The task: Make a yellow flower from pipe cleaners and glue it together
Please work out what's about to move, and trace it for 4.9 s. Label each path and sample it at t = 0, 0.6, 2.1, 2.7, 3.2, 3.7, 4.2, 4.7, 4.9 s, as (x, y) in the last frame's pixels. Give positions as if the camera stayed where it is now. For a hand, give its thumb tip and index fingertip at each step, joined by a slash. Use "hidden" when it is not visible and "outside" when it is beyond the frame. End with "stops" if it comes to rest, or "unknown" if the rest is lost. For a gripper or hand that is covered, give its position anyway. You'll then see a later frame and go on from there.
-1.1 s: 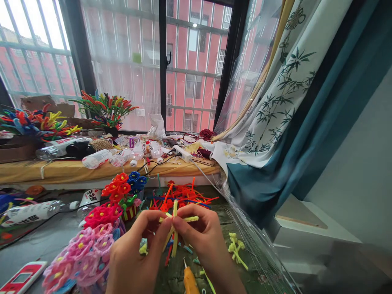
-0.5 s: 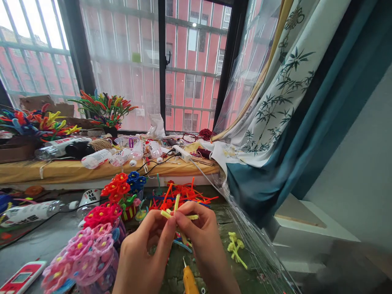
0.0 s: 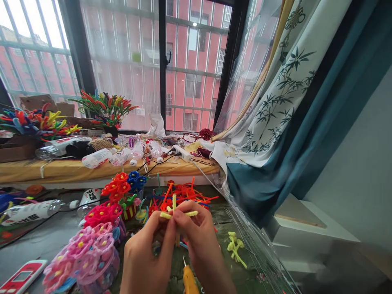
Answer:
yellow pipe cleaner flower: (174, 215) (170, 215) (171, 220) (169, 223) stops
left hand: (175, 226)/(175, 236) (170, 221)/(169, 228) (169, 229)/(168, 227) (167, 232)/(167, 235) (173, 239)/(167, 242) (165, 230)/(161, 238) (168, 232)/(163, 233) (169, 231)/(165, 234) (169, 232)/(165, 236)
right hand: (172, 213)/(173, 218) (173, 216)/(172, 214) (169, 219)/(173, 224) (162, 229)/(167, 228) (160, 232)/(165, 232) (163, 233)/(169, 228) (165, 232)/(170, 224) (163, 238)/(167, 229) (165, 237)/(171, 230)

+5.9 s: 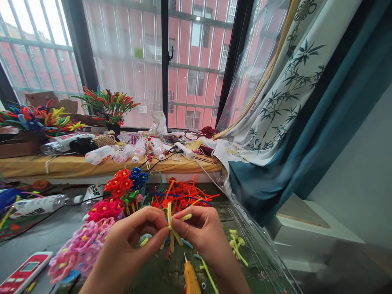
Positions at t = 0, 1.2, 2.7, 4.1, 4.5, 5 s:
yellow pipe cleaner flower: (170, 225) (172, 221) (169, 219) (172, 214) (173, 209) (171, 214)
left hand: (170, 231)/(165, 237) (170, 224)/(166, 229) (172, 222)/(172, 222) (171, 218)/(167, 226) (174, 209)/(168, 222) (172, 214)/(167, 225)
right hand: (166, 228)/(170, 223) (164, 237)/(175, 211) (171, 225)/(159, 221) (169, 220)/(174, 210) (177, 214)/(170, 213) (175, 217)/(169, 219)

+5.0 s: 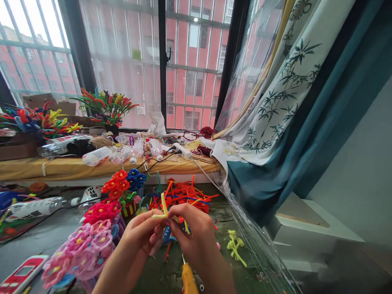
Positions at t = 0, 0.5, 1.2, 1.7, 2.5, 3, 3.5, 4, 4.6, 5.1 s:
yellow pipe cleaner flower: (167, 216) (167, 218) (169, 219) (175, 238) (170, 219) (170, 222) (169, 223) (170, 220) (168, 223) (172, 222)
left hand: (167, 216)/(163, 226) (167, 216)/(163, 228) (166, 222)/(164, 234) (174, 239)/(173, 255) (172, 227)/(169, 237) (163, 230)/(163, 225) (172, 238)/(168, 238) (171, 228)/(166, 239) (170, 228)/(167, 233) (172, 230)/(169, 235)
right hand: (171, 219)/(165, 221) (171, 222)/(164, 223) (167, 227)/(175, 222) (171, 248)/(184, 230) (165, 235)/(169, 221) (165, 234)/(172, 220) (162, 236)/(169, 225) (163, 232)/(171, 223) (162, 240)/(171, 221) (165, 243)/(174, 219)

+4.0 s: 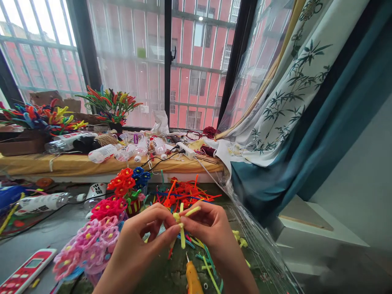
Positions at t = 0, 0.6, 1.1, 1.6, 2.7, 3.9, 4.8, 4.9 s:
yellow pipe cleaner flower: (179, 218) (177, 221) (180, 220) (178, 214) (181, 213) (180, 212) (186, 223) (186, 224)
left hand: (180, 225)/(174, 236) (178, 226)/(175, 231) (180, 227)/(177, 233) (179, 215)/(176, 224) (180, 217)/(179, 222) (178, 216)/(177, 220) (182, 227)/(176, 230) (186, 231)/(177, 236)
right hand: (174, 229)/(180, 221) (172, 237)/(179, 219) (174, 240)/(182, 217) (174, 222)/(182, 208) (178, 224)/(182, 216) (185, 218)/(176, 220) (199, 229)/(187, 231) (203, 232)/(188, 233)

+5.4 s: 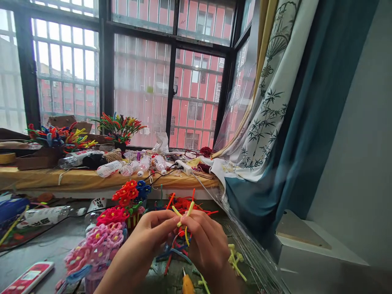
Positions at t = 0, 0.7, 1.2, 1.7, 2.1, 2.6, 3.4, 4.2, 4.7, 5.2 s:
yellow pipe cleaner flower: (183, 219) (187, 219) (184, 215) (183, 215) (185, 213) (186, 209) (190, 208) (181, 206) (178, 207) (184, 217)
left hand: (186, 217)/(180, 235) (182, 220)/(189, 230) (182, 216)/(179, 224) (186, 216)/(180, 223) (193, 223)/(188, 228) (190, 214)/(185, 223) (188, 213)/(187, 217) (180, 209)/(179, 209) (181, 210)/(175, 216) (182, 212)/(181, 222)
right hand: (190, 225)/(177, 223) (190, 227)/(185, 224) (180, 217)/(185, 218) (179, 225)/(183, 222) (181, 216)/(190, 226) (189, 214)/(190, 220) (192, 211)/(192, 219) (176, 214)/(179, 214) (177, 211)/(178, 215) (183, 215)/(184, 221)

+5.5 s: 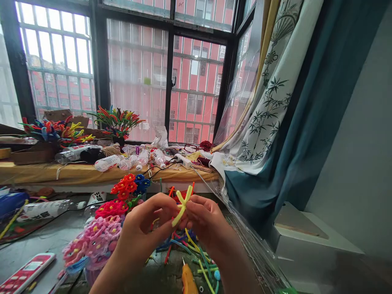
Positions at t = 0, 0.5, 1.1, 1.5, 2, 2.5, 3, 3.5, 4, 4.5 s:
yellow pipe cleaner flower: (183, 207) (177, 210) (176, 210) (174, 209) (173, 210) (175, 213) (173, 217) (176, 211) (174, 211) (174, 215)
left hand: (180, 220)/(178, 213) (174, 217)/(174, 218) (176, 218)/(176, 224) (169, 215)/(170, 223) (170, 217)/(169, 227) (169, 222)/(171, 232) (175, 211)/(171, 219) (176, 217)/(173, 220) (173, 213)/(170, 217) (175, 220)/(173, 228)
right hand: (185, 202)/(184, 207) (177, 213)/(172, 216) (174, 213)/(177, 214) (176, 208)/(173, 209) (173, 212)/(174, 213) (165, 231)/(173, 212) (168, 234)/(171, 209) (169, 224)/(175, 201) (173, 214)/(171, 223) (179, 217)/(169, 226)

